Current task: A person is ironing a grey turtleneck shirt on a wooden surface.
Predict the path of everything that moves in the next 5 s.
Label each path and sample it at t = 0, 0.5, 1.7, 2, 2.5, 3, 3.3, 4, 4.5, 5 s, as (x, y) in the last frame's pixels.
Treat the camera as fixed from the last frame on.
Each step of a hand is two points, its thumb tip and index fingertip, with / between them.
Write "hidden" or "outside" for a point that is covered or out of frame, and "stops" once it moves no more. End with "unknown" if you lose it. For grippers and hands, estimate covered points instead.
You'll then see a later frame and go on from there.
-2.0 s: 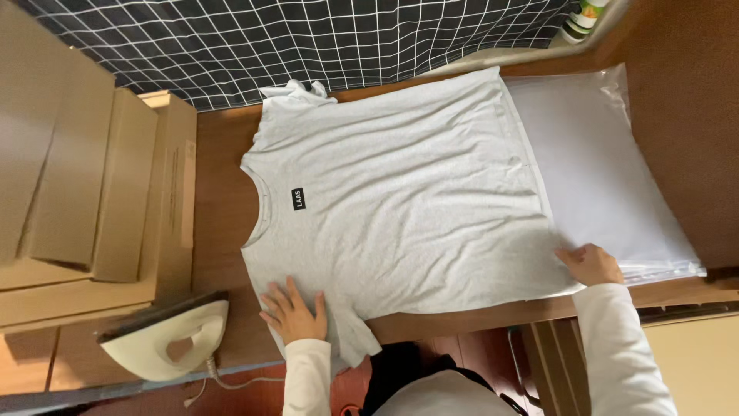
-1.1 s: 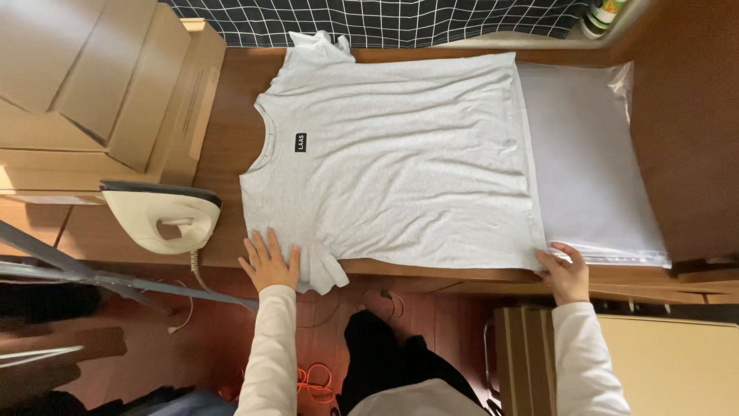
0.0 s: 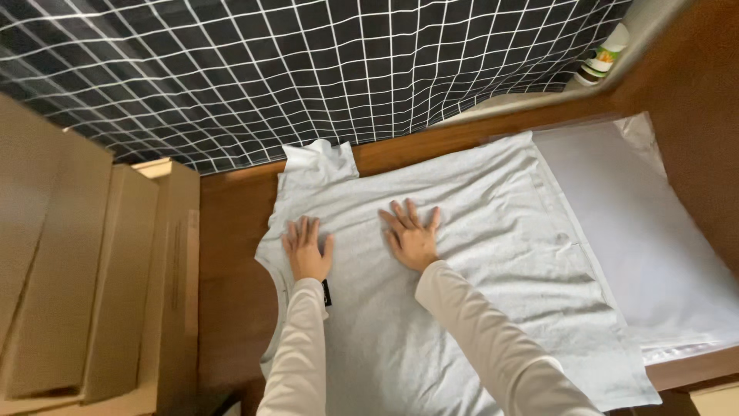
light grey T-shirt: (439, 295) (440, 289) (436, 283) (431, 280) (436, 284) (433, 281) (436, 282) (443, 290) (452, 292) (452, 292)
left hand: (332, 237)/(317, 219) (345, 237)/(314, 211) (350, 281)/(324, 261) (346, 311)/(317, 289) (352, 329)/(320, 306) (397, 384)/(359, 349) (398, 409)/(361, 362) (381, 414)/(347, 375) outside outside
right hand: (386, 233)/(380, 213) (522, 189)/(525, 173) (585, 231)/(586, 229) (558, 239)/(577, 241) (574, 239)/(590, 246) (576, 271)/(587, 261) (590, 283)/(597, 261) (582, 344)/(573, 306) (515, 300)/(509, 267) (509, 295)/(504, 265)

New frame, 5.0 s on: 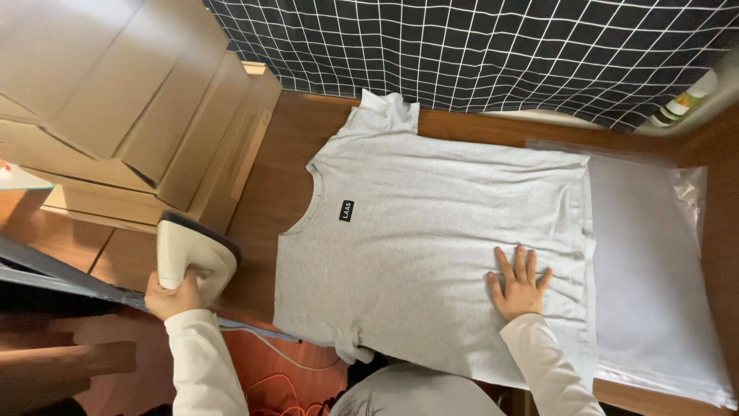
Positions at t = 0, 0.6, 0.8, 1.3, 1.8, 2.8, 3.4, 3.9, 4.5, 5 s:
cream corded clothes iron: (196, 257) (290, 269) (373, 252) (387, 282) (344, 301) (326, 275) (325, 265) (322, 261) (331, 269) (346, 282)
left hand: (190, 274)/(174, 274) (297, 302)/(280, 291) (391, 294)/(376, 273) (355, 307)/(363, 290) (285, 318)/(281, 326) (279, 316)/(283, 324) stops
right hand: (491, 277)/(497, 251) (404, 318)/(403, 279) (380, 335)/(388, 264) (402, 295)/(399, 279) (342, 304)/(339, 287) (326, 275)/(320, 261) (323, 263)/(327, 248) (321, 258)/(327, 241) (333, 266)/(327, 246) (350, 277)/(340, 260)

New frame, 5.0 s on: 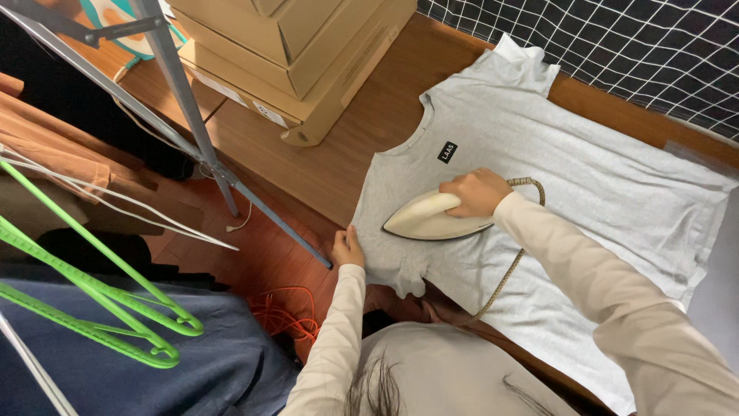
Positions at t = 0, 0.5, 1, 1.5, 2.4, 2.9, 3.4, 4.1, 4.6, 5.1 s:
light grey T-shirt: (538, 220) (538, 219) (536, 219) (537, 220) (534, 219) (533, 214) (526, 206) stops
cream corded clothes iron: (436, 217) (445, 210) (448, 210) (456, 209) (467, 203) (463, 180) (469, 186) (476, 148) (466, 138) (465, 123)
left hand: (351, 226)/(351, 236) (350, 228)/(351, 238) (351, 228)/(351, 238) (351, 228)/(351, 238) (347, 228)/(349, 238) (344, 229)/(348, 238) (421, 196)/(408, 173) stops
right hand: (449, 211)/(443, 192) (454, 205)/(453, 188) (455, 205)/(466, 191) (464, 201)/(478, 191) (479, 198)/(478, 180) (470, 174)/(480, 162) (477, 180)/(481, 182) (478, 128)/(483, 135) (471, 120)/(477, 124) (469, 105)/(473, 110)

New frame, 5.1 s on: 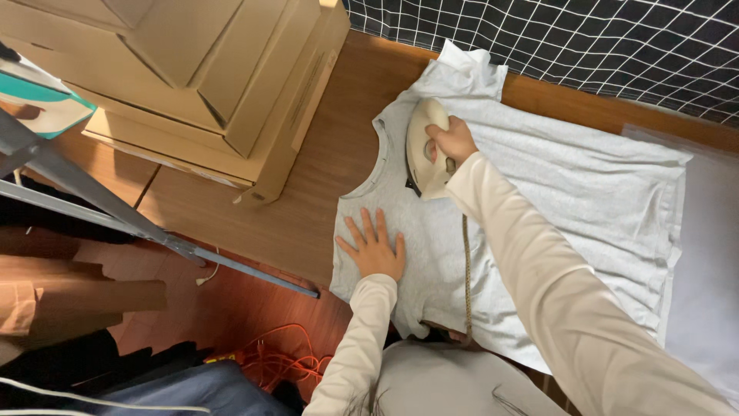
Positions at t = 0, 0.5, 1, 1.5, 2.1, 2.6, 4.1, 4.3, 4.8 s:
cream corded clothes iron: (430, 148) (433, 138) (430, 136) (436, 138) (468, 149) (482, 158) (567, 176) (579, 176) (600, 187)
left hand: (399, 236)/(378, 211) (400, 236)/(378, 211) (395, 212)/(385, 189) (408, 186)/(401, 161) (408, 187)/(401, 163) (419, 173)/(413, 151) (434, 164)/(425, 138) stops
right hand: (430, 130)/(434, 131) (430, 117)/(435, 120) (427, 118)/(431, 121) (435, 120)/(439, 127) (469, 120)/(469, 136) (480, 135)/(476, 152) (565, 154)/(562, 159) (585, 153)/(582, 161) (608, 170)/(603, 175)

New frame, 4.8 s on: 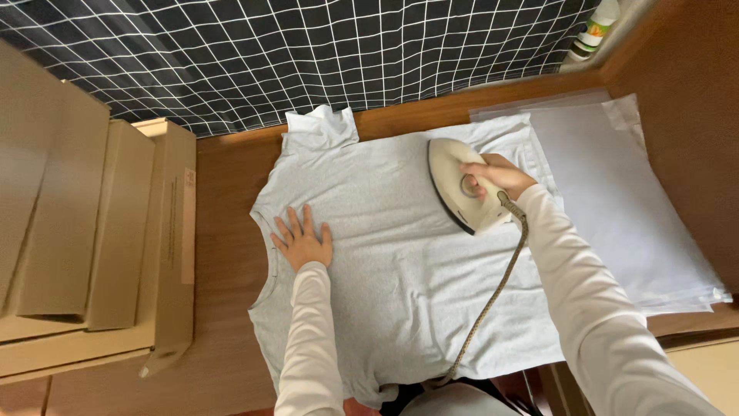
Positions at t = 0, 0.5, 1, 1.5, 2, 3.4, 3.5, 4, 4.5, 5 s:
cream corded clothes iron: (464, 185) (493, 180) (508, 172) (516, 172) (364, 274) (511, 249) (532, 247) (471, 281) (371, 337) (431, 316)
left hand: (326, 228)/(305, 208) (325, 228)/(305, 209) (325, 228)/(305, 209) (324, 231)/(305, 208) (308, 288)/(296, 270) (308, 291)/(294, 272) (308, 291)/(294, 272) (316, 312)/(299, 293) (305, 318)/(297, 297) (305, 320)/(297, 298)
right hand: (460, 169)/(463, 172) (488, 163)/(493, 166) (508, 150)/(512, 155) (523, 143)/(527, 151) (352, 256)/(355, 263) (512, 224)/(515, 233) (533, 221)/(535, 232) (468, 258)/(468, 265) (351, 329)/(361, 338) (424, 301)/(426, 306)

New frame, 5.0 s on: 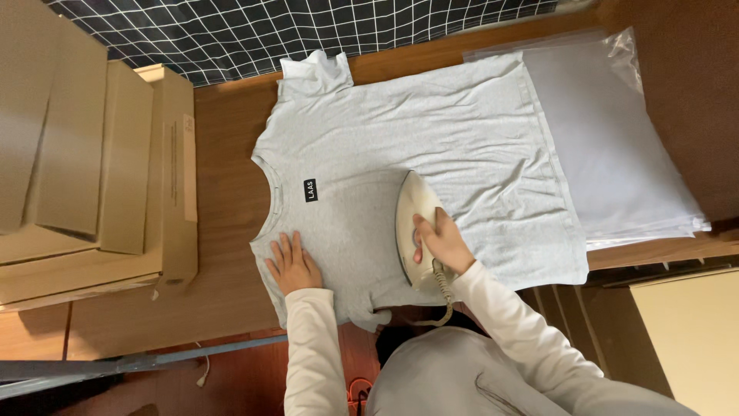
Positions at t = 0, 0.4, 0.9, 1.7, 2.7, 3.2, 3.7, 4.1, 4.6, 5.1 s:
cream corded clothes iron: (420, 233) (496, 221) (527, 206) (402, 273) (581, 269) (402, 242) (394, 224) (488, 199) (458, 193) (356, 212)
right hand: (413, 218)/(416, 225) (507, 201)/(504, 212) (534, 183)/(533, 191) (398, 275)/(403, 278) (586, 270)/(593, 281) (399, 243)/(404, 238) (383, 221)/(391, 220) (489, 183)/(490, 188) (456, 179)/(457, 183) (347, 207)/(353, 205)

